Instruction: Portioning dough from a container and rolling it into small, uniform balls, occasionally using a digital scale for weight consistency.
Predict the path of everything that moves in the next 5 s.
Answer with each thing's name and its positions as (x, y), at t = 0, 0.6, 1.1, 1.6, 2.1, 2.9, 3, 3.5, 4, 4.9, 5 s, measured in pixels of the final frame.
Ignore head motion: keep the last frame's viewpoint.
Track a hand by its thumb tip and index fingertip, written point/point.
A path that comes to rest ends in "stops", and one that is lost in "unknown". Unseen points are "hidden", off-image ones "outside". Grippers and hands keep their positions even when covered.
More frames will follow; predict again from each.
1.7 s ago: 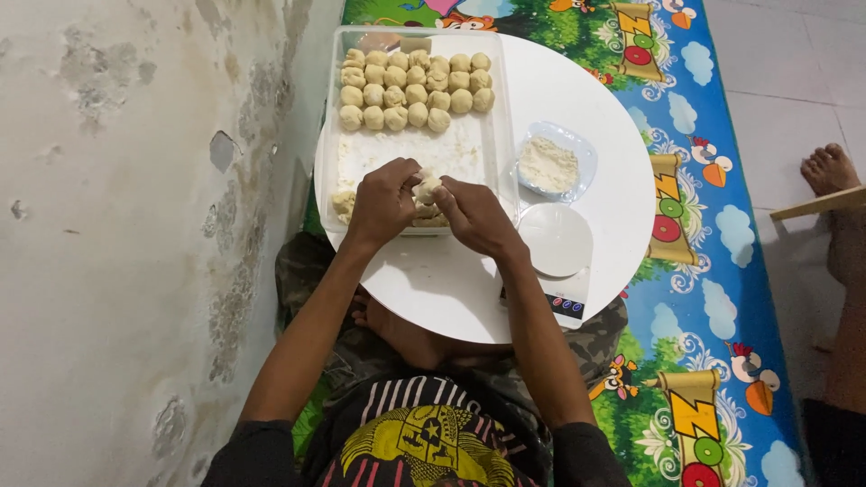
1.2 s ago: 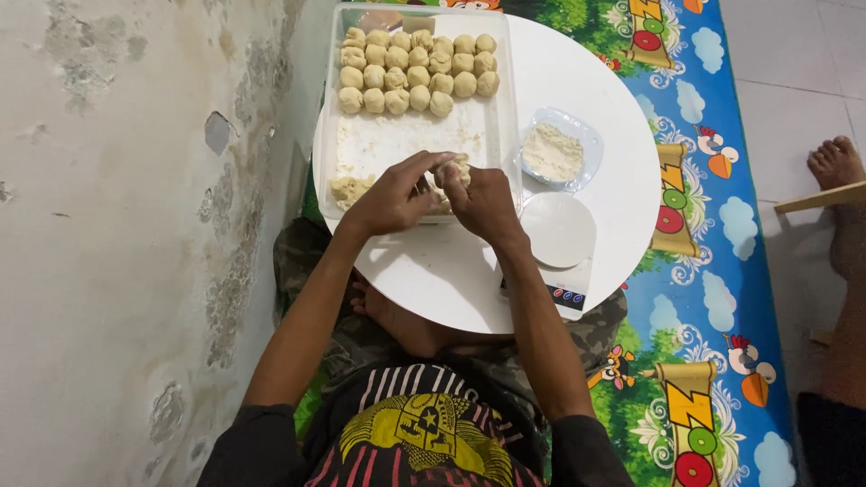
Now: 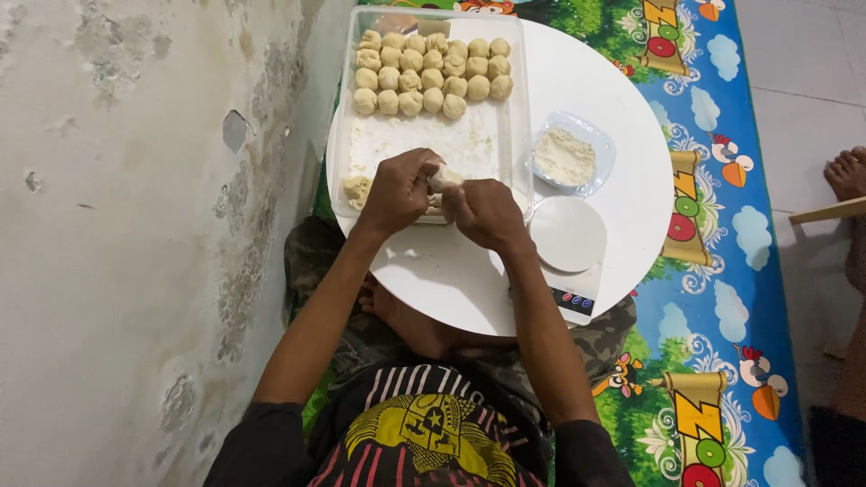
hand-sized piece of pale dough: (444, 179) (455, 168) (443, 174) (444, 171) (448, 168) (447, 180) (446, 176) (440, 178) (443, 160) (453, 170) (453, 175)
left hand: (435, 161)/(444, 176) (466, 194)/(466, 149) (437, 156)/(442, 150) (442, 167)/(455, 168) (439, 167)/(453, 153) (441, 171)/(444, 175) (443, 181)/(452, 159) (428, 168)/(444, 163) (452, 173)/(443, 131) (451, 175)/(457, 152) (465, 194)/(460, 155)
right hand: (451, 179)/(460, 219) (477, 159)/(467, 195) (440, 185)/(455, 179) (461, 170)/(461, 203) (449, 176)/(463, 188) (449, 183)/(456, 185) (460, 170)/(461, 187) (438, 195)/(460, 194) (468, 159)/(465, 179) (453, 189)/(468, 198) (451, 190)/(466, 203)

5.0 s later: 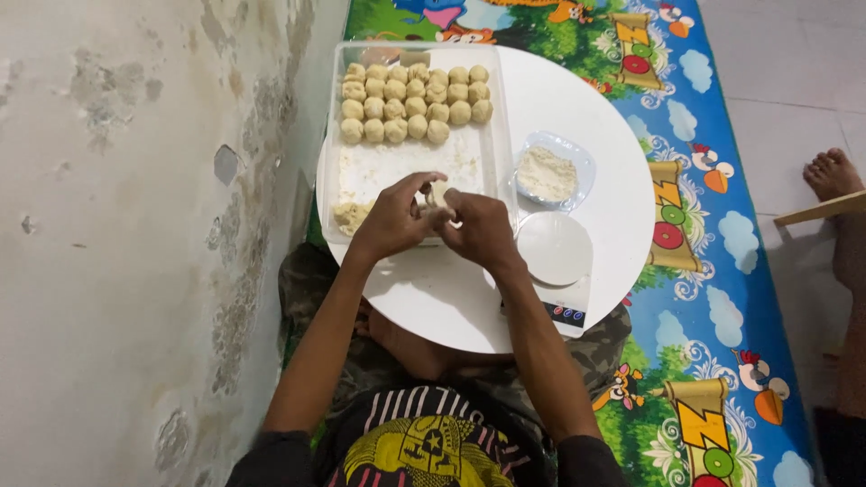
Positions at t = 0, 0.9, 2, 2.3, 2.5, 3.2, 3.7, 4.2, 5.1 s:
hand-sized piece of pale dough: (440, 195) (436, 225) (450, 228) (461, 244) (470, 238) (443, 252) (429, 239) hidden hidden
left hand: (452, 212)/(445, 175) (429, 213)/(425, 224) (453, 242)/(452, 203) (447, 240)/(463, 238) (464, 246)/(465, 234) (428, 242)/(441, 243) (430, 229)/(436, 242) (426, 252)/(411, 173) (409, 226)/(420, 217)
right hand: (439, 210)/(455, 220) (423, 242)/(445, 229) (484, 227)/(458, 234) (485, 228)/(456, 258) (466, 230)/(472, 259) (458, 246)/(455, 245) (462, 232)/(457, 237) (449, 223)/(419, 220) (461, 202)/(440, 190)

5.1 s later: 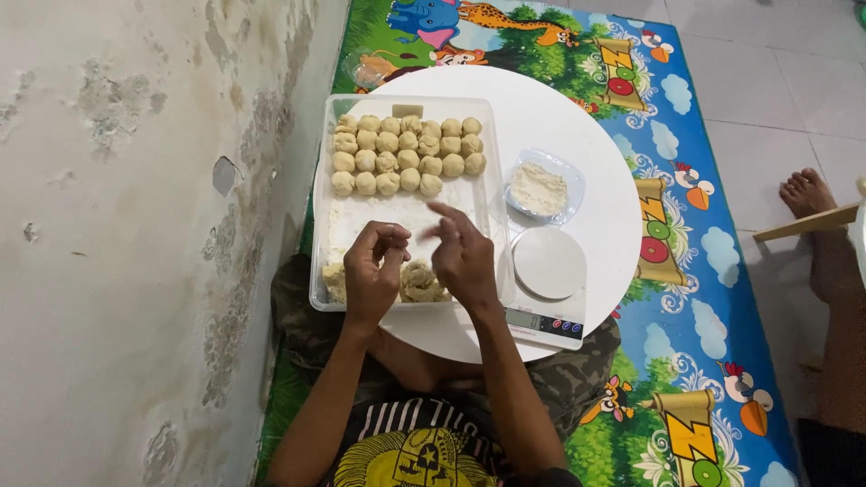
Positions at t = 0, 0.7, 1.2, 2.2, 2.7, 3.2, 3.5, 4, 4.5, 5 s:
hand-sized piece of pale dough: hidden hidden (436, 257) (405, 237) (440, 261) (430, 256) (447, 254) (410, 253) (429, 249) (429, 253)
left hand: (398, 246)/(410, 236) (396, 247)/(405, 239) (444, 271)/(454, 240) (425, 247)/(420, 206) (429, 263)/(423, 208) (446, 265)/(451, 231) (449, 277)/(459, 233) (401, 237)/(413, 257) (415, 249)/(447, 228) (439, 273)/(446, 240)
right hand: (450, 222)/(430, 210) (471, 230)/(442, 275) (467, 223)/(441, 202) (429, 249)/(411, 237) (424, 263)/(417, 251) (444, 224)/(425, 257) (466, 226)/(448, 208) (420, 266)/(414, 220) (423, 266)/(425, 234) (423, 256)/(416, 236)

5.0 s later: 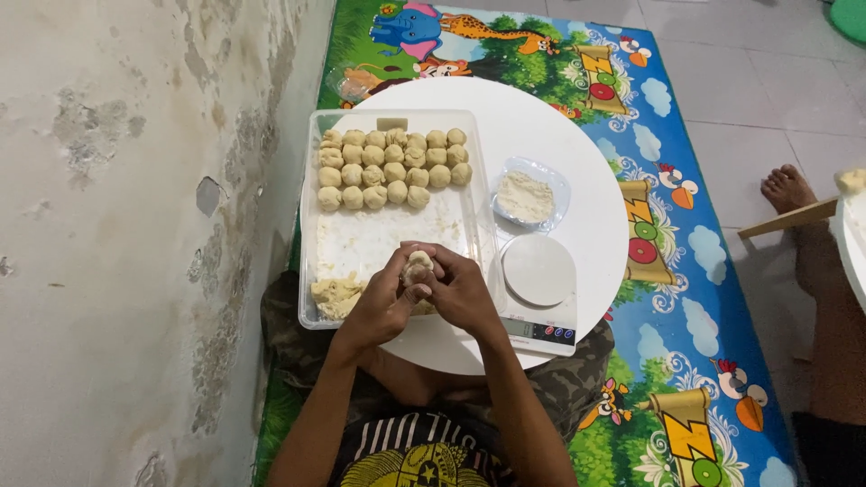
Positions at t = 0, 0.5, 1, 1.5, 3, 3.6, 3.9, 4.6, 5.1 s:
left hand: (428, 284)/(434, 250) (376, 254)/(387, 305) (411, 267)/(418, 229) (422, 276)/(432, 242) (408, 256)/(425, 263) (404, 252)/(424, 254) (394, 251)/(425, 245) (388, 252)/(412, 267) (389, 260)/(427, 231)
right hand: (412, 267)/(405, 247) (447, 252)/(405, 250) (408, 279)/(410, 235) (421, 255)/(420, 265) (408, 278)/(405, 268) (436, 254)/(408, 290) (412, 278)/(413, 287) (426, 269)/(417, 309) (413, 283)/(426, 298)

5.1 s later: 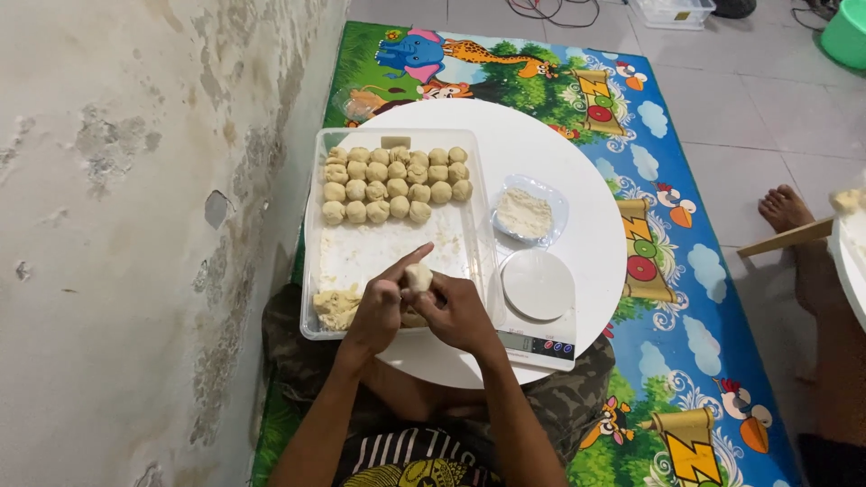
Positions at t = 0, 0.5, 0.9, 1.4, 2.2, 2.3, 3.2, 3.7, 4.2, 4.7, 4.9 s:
hand-sized piece of pale dough: (418, 277) (394, 264) (411, 281) (423, 278) (414, 286) (423, 286) (410, 287) (413, 276) (406, 284) (422, 294) (405, 288)
left hand: (393, 274)/(430, 246) (375, 250)/(410, 272) (401, 254)/(417, 307) (403, 257)/(434, 286) (394, 246)/(415, 286) (431, 262)/(433, 291) (413, 249)/(419, 263) (429, 268)/(435, 285) (418, 285)/(428, 302) (423, 275)/(438, 291) (431, 279)/(432, 298)
right hand: (416, 297)/(429, 311) (408, 299)/(430, 288) (400, 303)/(399, 252) (421, 280)/(417, 269) (405, 300)/(405, 254) (415, 291)/(407, 261) (410, 294)/(415, 249) (416, 286)/(412, 265) (412, 299)/(398, 265) (412, 298)/(416, 302) (414, 287)/(423, 268)

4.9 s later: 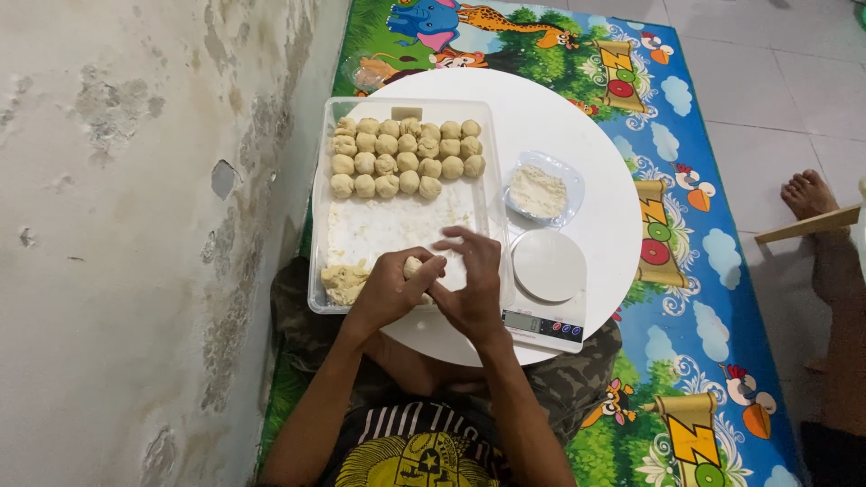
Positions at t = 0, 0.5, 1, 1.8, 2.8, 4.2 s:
hand-sized piece of pale dough: (413, 268) (403, 257) (435, 267) (426, 275) (415, 266) (422, 276)
left hand: (440, 259)/(440, 278) (415, 243)/(424, 268) (423, 252)/(449, 263) (421, 240)/(430, 277) (410, 243)/(429, 268) (423, 239)/(438, 278)
right hand: (422, 267)/(432, 247) (416, 279)/(413, 246) (423, 270)/(422, 253) (401, 299)/(417, 239) (423, 277)/(428, 225) (405, 306)/(415, 244)

